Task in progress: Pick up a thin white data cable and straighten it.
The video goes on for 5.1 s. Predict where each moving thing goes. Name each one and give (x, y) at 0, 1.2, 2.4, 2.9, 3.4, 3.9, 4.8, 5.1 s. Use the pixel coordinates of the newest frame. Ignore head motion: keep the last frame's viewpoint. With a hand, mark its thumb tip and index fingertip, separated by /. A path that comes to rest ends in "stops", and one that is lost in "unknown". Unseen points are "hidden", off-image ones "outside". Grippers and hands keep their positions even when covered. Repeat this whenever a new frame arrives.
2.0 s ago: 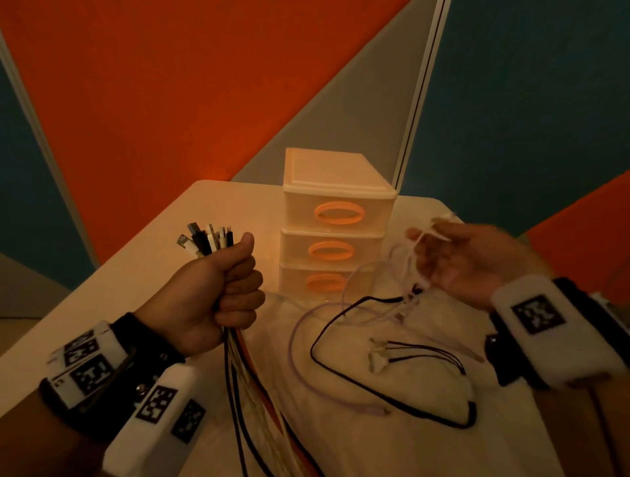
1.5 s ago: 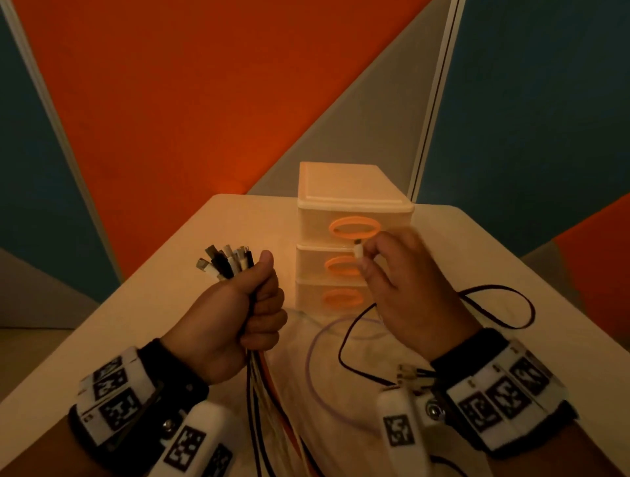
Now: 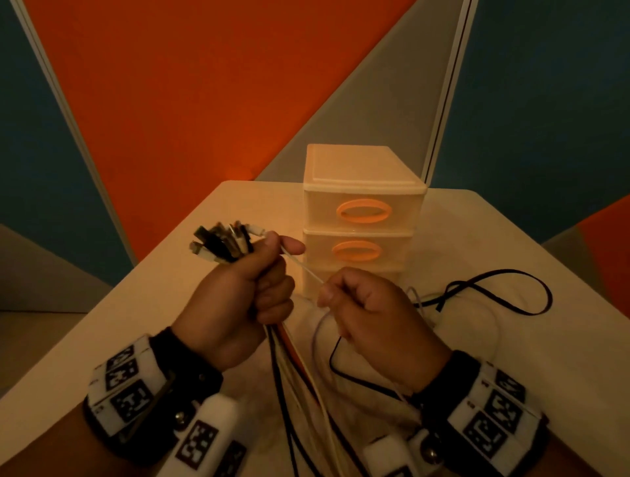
bundle of assorted cables: (274, 332) (275, 339) (287, 321) (282, 319) (275, 323) (291, 326) (279, 321) (272, 321)
thin white data cable: (307, 270) (345, 295) (326, 310) (315, 301) (307, 297) (323, 282) (310, 289) (305, 291)
left hand: (280, 238)/(301, 251) (298, 250)/(292, 278) (287, 238)/(277, 263) (282, 235)/(271, 259) (281, 234)/(270, 258) (311, 251)/(304, 279) (278, 238)/(268, 262) (275, 236)/(264, 261)
right hand: (322, 287)/(325, 300) (372, 277)/(383, 300) (357, 315)/(345, 333) (349, 299)/(367, 320) (365, 300)/(363, 321) (343, 284)/(338, 291) (346, 316)/(351, 336) (353, 313)/(369, 333)

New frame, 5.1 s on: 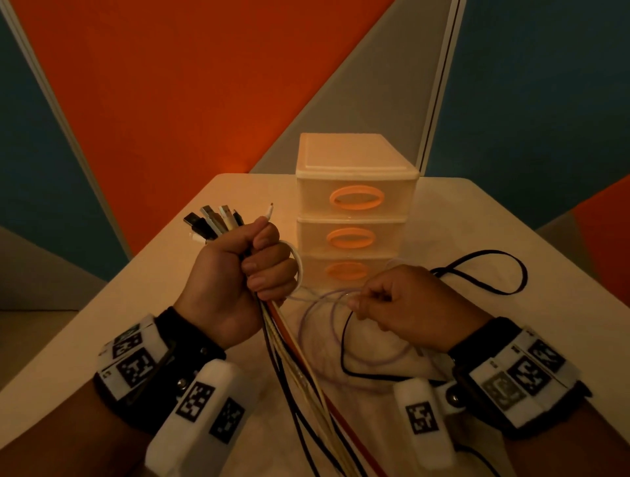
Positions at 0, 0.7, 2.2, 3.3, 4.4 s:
bundle of assorted cables: (268, 307) (251, 301) (267, 310) (285, 322) (266, 307)
thin white data cable: (300, 277) (286, 270) (300, 282) (317, 288) (300, 278)
left hand: (269, 224)/(258, 248) (256, 214)/(243, 238) (268, 227)/(253, 250) (312, 254)/(305, 278) (266, 225)/(256, 249)
right hand: (348, 298)/(364, 318) (365, 284)/(371, 299) (341, 286)/(369, 311) (355, 241)/(342, 257) (344, 291)/(353, 312)

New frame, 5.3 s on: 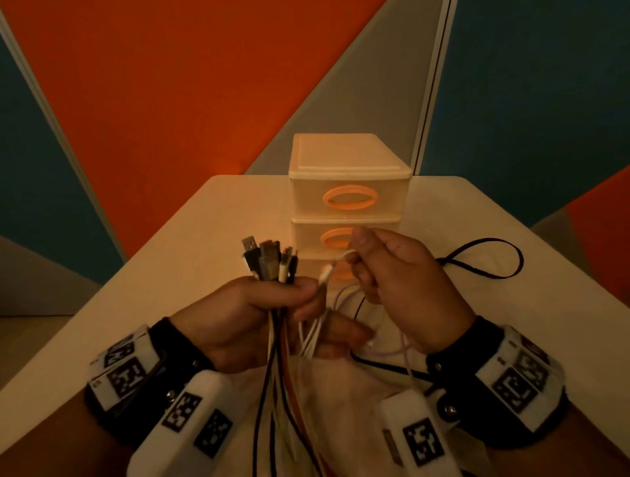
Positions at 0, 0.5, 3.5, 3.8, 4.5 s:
bundle of assorted cables: (277, 339) (272, 310) hidden hidden hidden
thin white data cable: (318, 315) (304, 281) hidden hidden hidden
left hand: (316, 284)/(300, 305) (269, 228)/(260, 254) unknown
right hand: (358, 230)/(345, 256) (314, 299)/(324, 312) unknown

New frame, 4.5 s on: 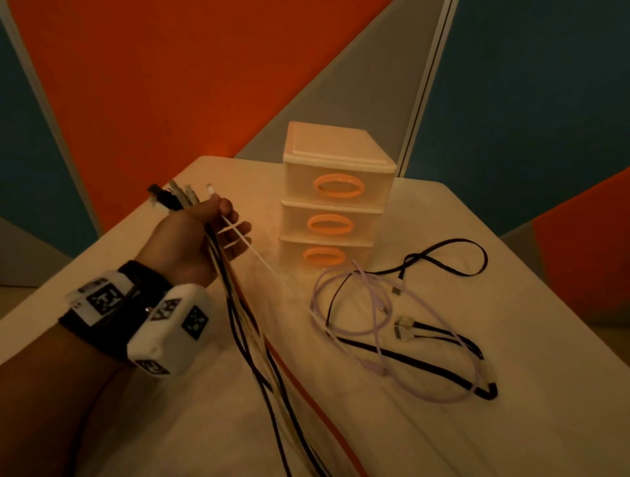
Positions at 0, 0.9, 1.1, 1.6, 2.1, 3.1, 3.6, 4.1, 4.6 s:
bundle of assorted cables: hidden hidden (254, 279) (254, 280) (252, 270) (241, 284) hidden hidden hidden
thin white data cable: hidden hidden (273, 267) (274, 269) (274, 283) hidden hidden hidden hidden

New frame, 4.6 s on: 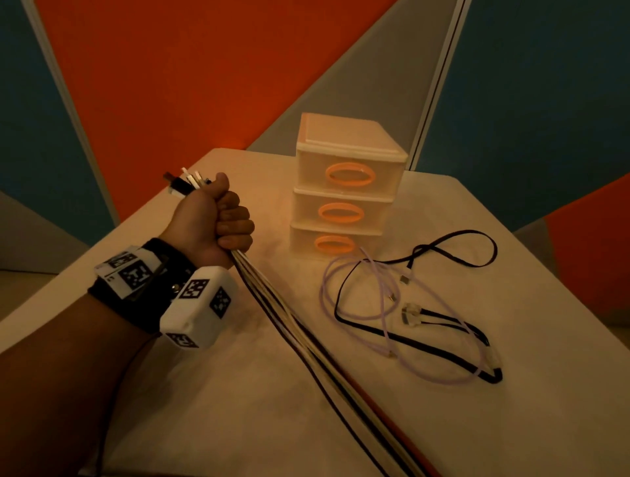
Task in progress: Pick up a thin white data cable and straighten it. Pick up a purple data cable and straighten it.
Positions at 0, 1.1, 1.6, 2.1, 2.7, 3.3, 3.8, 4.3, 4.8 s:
bundle of assorted cables: hidden hidden hidden (259, 268) (253, 277) (242, 259) hidden hidden hidden

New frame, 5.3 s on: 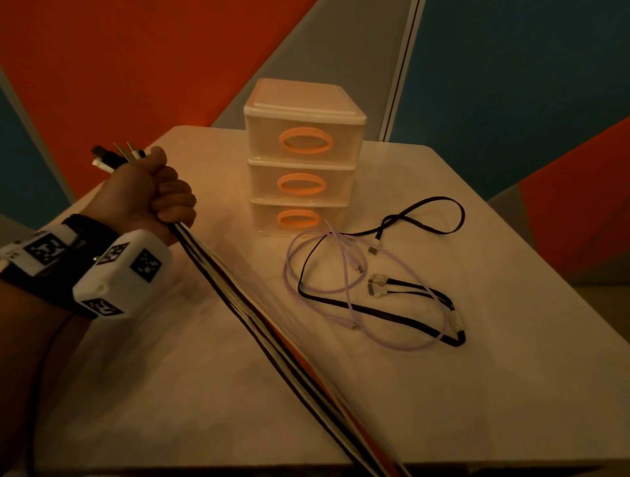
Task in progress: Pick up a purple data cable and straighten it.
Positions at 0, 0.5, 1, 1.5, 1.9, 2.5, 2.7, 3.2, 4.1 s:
purple data cable: (349, 287) (349, 287) (349, 287) (349, 287) (349, 287) (355, 277) (360, 272) (349, 284) (333, 283)

